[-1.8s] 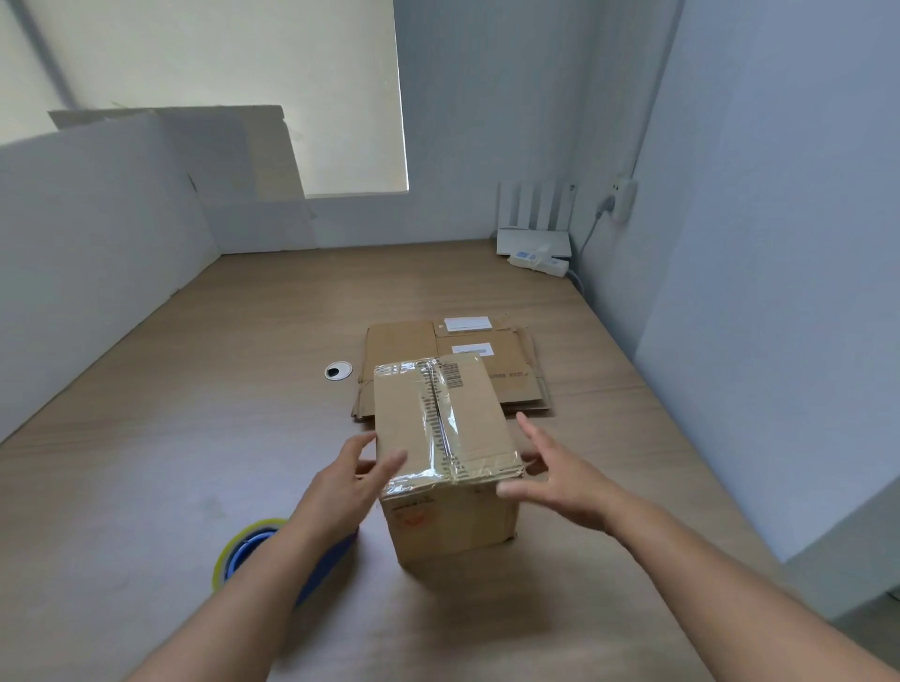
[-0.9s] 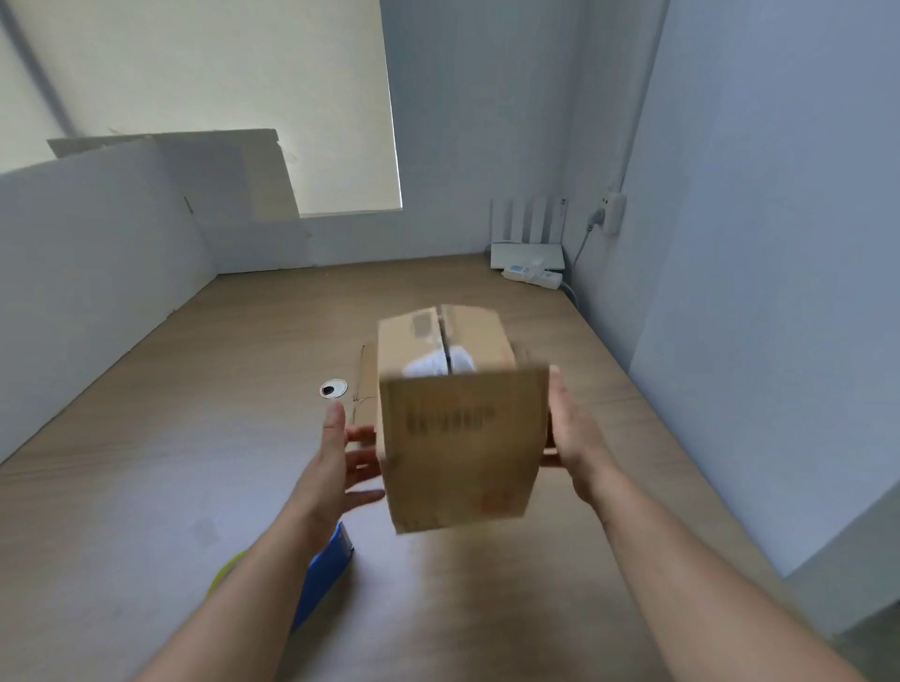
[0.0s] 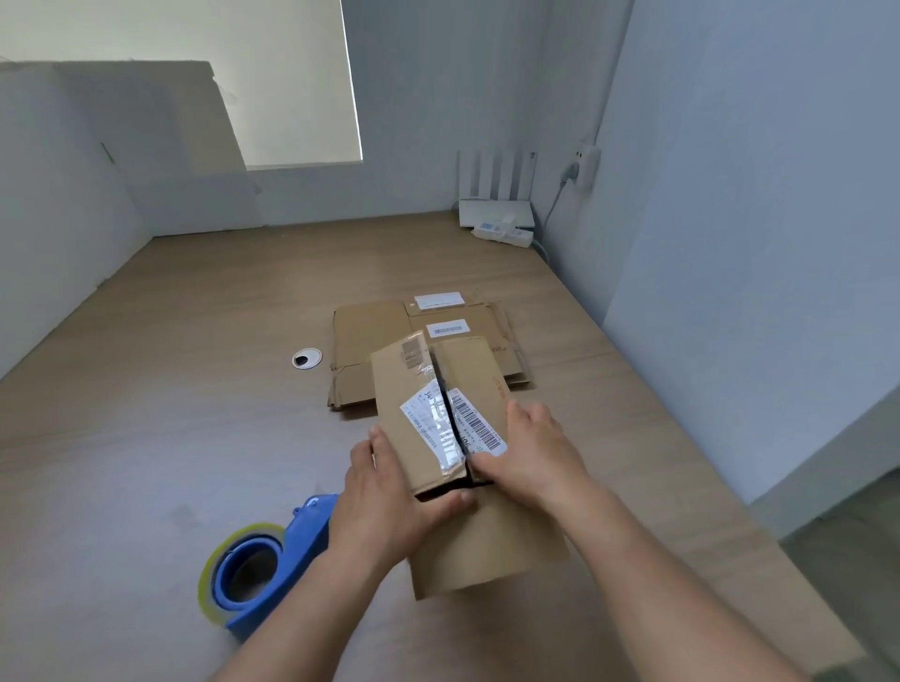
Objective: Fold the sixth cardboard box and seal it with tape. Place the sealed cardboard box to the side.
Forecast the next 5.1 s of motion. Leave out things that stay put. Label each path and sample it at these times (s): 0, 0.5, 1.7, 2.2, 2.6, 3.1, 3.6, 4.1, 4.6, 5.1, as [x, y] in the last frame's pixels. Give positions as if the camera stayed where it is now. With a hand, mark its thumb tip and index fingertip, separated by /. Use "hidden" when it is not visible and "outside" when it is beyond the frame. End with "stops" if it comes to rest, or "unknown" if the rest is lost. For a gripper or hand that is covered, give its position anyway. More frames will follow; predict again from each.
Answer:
cardboard box with torn shipping label: [453, 457] [445, 436] [450, 499] [487, 517] [572, 595] hidden hidden hidden hidden hidden
left hand: [474, 490]/[375, 416] [371, 430]/[368, 416] [365, 447]/[373, 435] [390, 474]/[425, 447] [405, 635]/[435, 563] unknown
right hand: [468, 449]/[506, 409] [567, 396]/[538, 413] [517, 337]/[548, 330] [584, 465]/[609, 499] [633, 448]/[628, 484] outside unknown

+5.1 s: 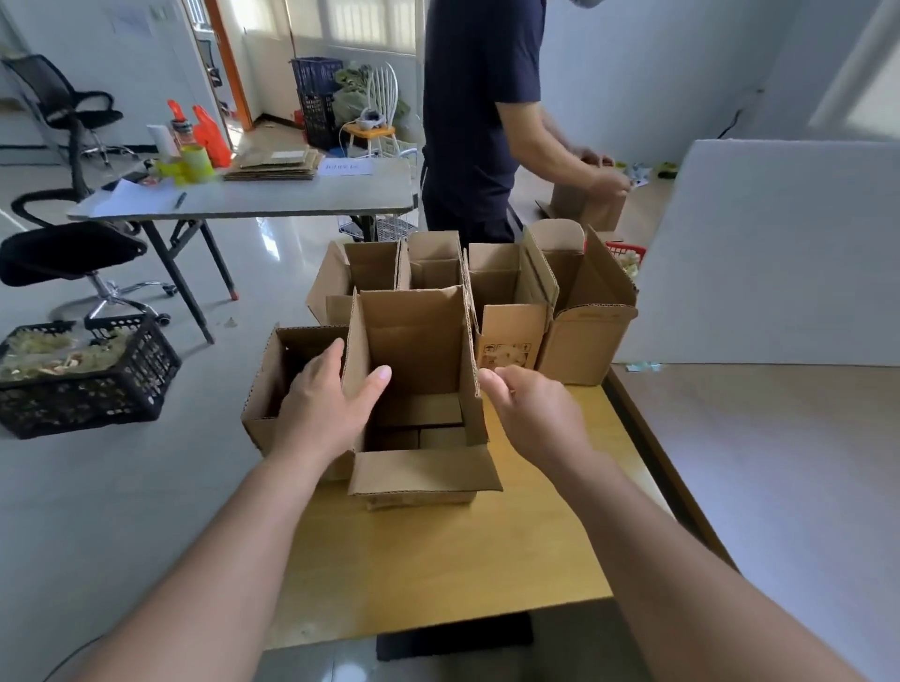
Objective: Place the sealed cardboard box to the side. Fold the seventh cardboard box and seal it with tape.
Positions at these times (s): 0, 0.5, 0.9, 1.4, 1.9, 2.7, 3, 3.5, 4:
cardboard box with torn shipping label: [418, 398] [426, 417] hidden hidden hidden hidden hidden hidden hidden
left hand: [380, 365]/[338, 334] [623, 501]/[605, 462] outside outside outside outside outside outside unknown
right hand: [481, 367]/[492, 395] [722, 509]/[708, 491] outside unknown

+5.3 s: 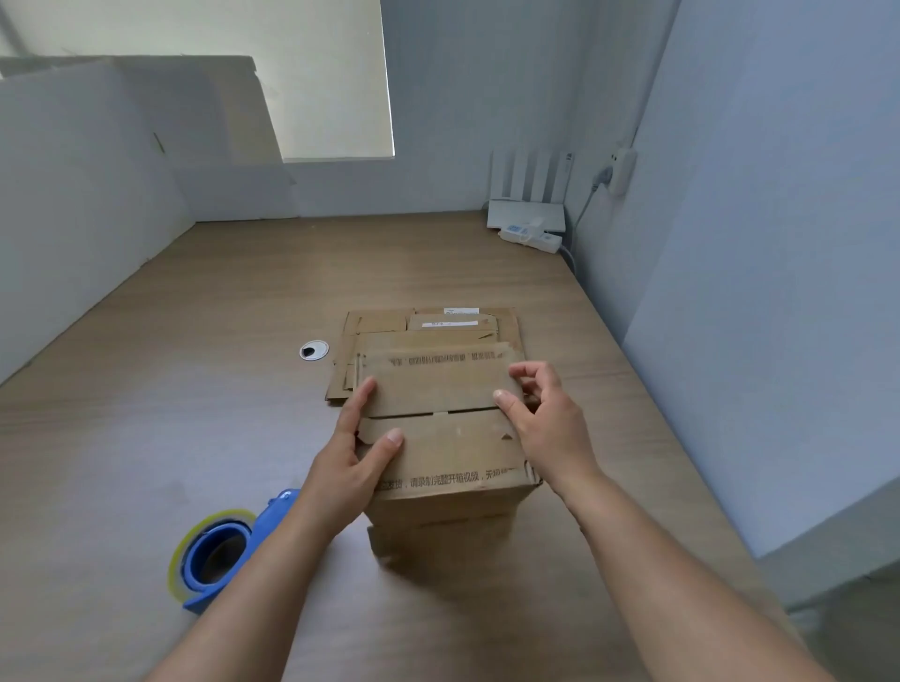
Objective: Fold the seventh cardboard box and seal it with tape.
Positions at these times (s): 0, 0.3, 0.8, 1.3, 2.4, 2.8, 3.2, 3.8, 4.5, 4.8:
cardboard box with printed flaps and small white labels: [446, 443] [442, 438] [439, 437] [466, 471] [459, 477] [478, 457] [472, 422] [436, 450] [414, 456] [412, 459]
left hand: [396, 429]/[375, 372] [397, 442]/[368, 383] [393, 408]/[366, 367] [425, 451]/[400, 407] [385, 482]/[379, 527] [420, 441]/[414, 487] [397, 456]/[412, 448] [392, 500]/[407, 490] [329, 428]/[385, 460] [321, 423]/[383, 469]
right hand: [497, 388]/[508, 369] [494, 396]/[507, 371] [486, 386]/[491, 354] [515, 424]/[518, 398] [510, 432]/[521, 406] [548, 415]/[551, 394] [535, 400]/[547, 369] [489, 419]/[500, 377] [465, 415]/[479, 376] [464, 416]/[476, 378]

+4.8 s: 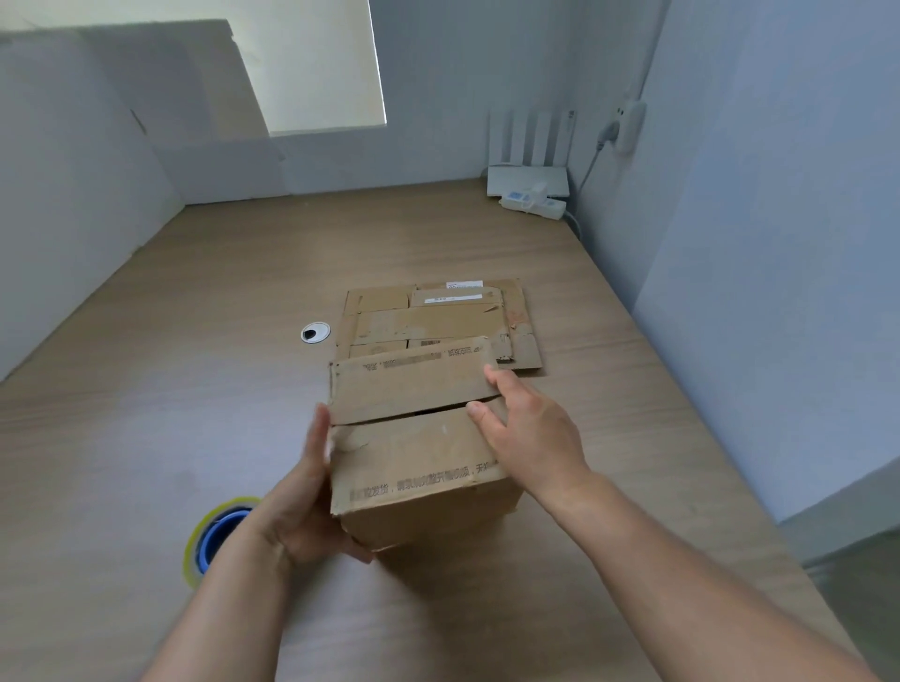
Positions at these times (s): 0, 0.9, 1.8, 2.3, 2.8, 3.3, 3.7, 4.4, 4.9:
cardboard box with printed flaps and small white labels: [422, 440] [417, 432] [448, 484] [446, 474] [442, 475] [430, 476] [430, 481] [454, 490] [454, 490]
blue tape dispenser with yellowish tape roll: [222, 539] [222, 539] [222, 539] [222, 539] [222, 539] [238, 536] [245, 531] [396, 464] [394, 469]
left hand: [326, 408]/[392, 451] [354, 413]/[377, 436] [401, 457]/[378, 438] [385, 445]/[364, 411] [376, 442]/[366, 407] [296, 495]/[271, 511] [296, 526]/[265, 540] [422, 463]/[385, 456] [409, 477]/[384, 460]
right hand: [474, 394]/[485, 354] [498, 401]/[469, 431] [500, 443]/[516, 419] [499, 450]/[499, 412] [497, 453]/[496, 421] [473, 449]/[492, 415] [472, 453]/[487, 418] [494, 417]/[493, 402] [459, 431]/[456, 425]

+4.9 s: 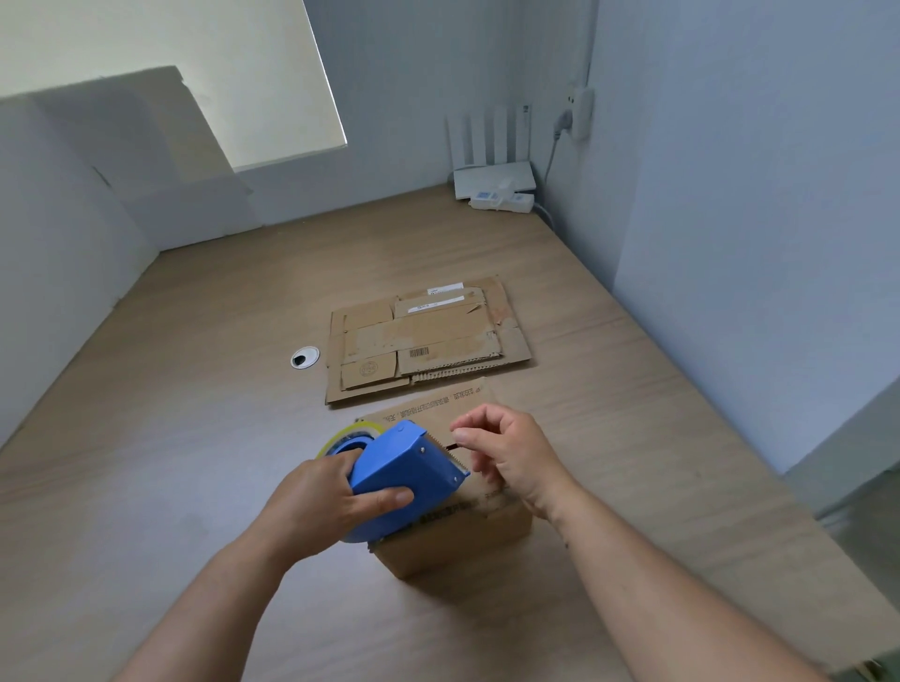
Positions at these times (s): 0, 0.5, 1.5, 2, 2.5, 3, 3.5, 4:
cardboard box with printed flaps and small white labels: [467, 506] [467, 506] [467, 506] [467, 506] [467, 506] [467, 506] [453, 475] [446, 479]
blue tape dispenser with yellowish tape roll: [394, 478] [389, 485] [369, 449] [381, 444] [382, 443] [372, 447] [383, 445] [367, 443]
left hand: [411, 484]/[385, 471] [399, 511]/[390, 472] [419, 421]/[370, 424] [428, 417]/[382, 426] [430, 408]/[385, 420] [418, 412]/[376, 428] [429, 411]/[389, 423] [425, 402]/[387, 421]
right hand: [455, 432]/[451, 426] [449, 440]/[451, 445] [516, 409]/[512, 420] [519, 413]/[515, 425] [509, 393]/[503, 404] [510, 399]/[507, 411] [489, 420]/[507, 441] [487, 404]/[501, 426]

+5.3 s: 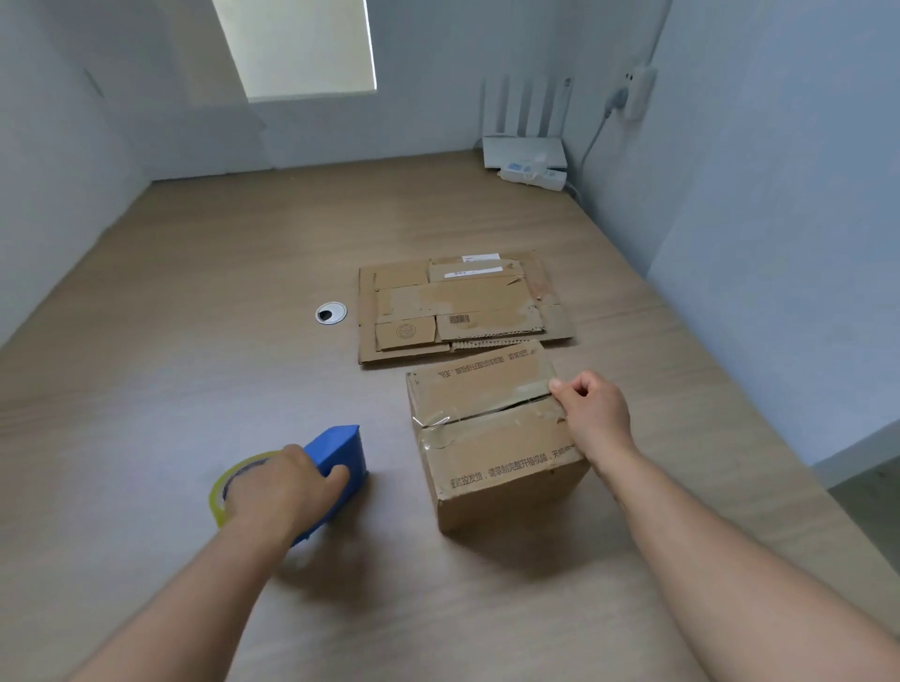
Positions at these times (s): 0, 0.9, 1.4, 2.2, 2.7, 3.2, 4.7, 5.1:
cardboard box with printed flaps and small white labels: [495, 436] [499, 431] [502, 428] [502, 453] [499, 436] [496, 422] [564, 438] [564, 438]
blue tape dispenser with yellowish tape roll: [292, 482] [301, 517] [301, 517] [301, 517] [301, 517] [299, 508] [481, 448] [461, 475]
left hand: [330, 456]/[301, 463] [445, 405]/[400, 397] [424, 396]/[414, 421] [520, 502]/[409, 439] [407, 473]/[365, 433] [345, 507]/[307, 517] [499, 523]/[476, 419] [466, 523]/[445, 469]
right hand: [554, 378]/[568, 402] [558, 376]/[565, 402] [534, 373]/[558, 397] [482, 427]/[483, 380] [517, 473]/[500, 448] [519, 440]/[502, 426] [519, 424]/[527, 428] [523, 382]/[525, 395]

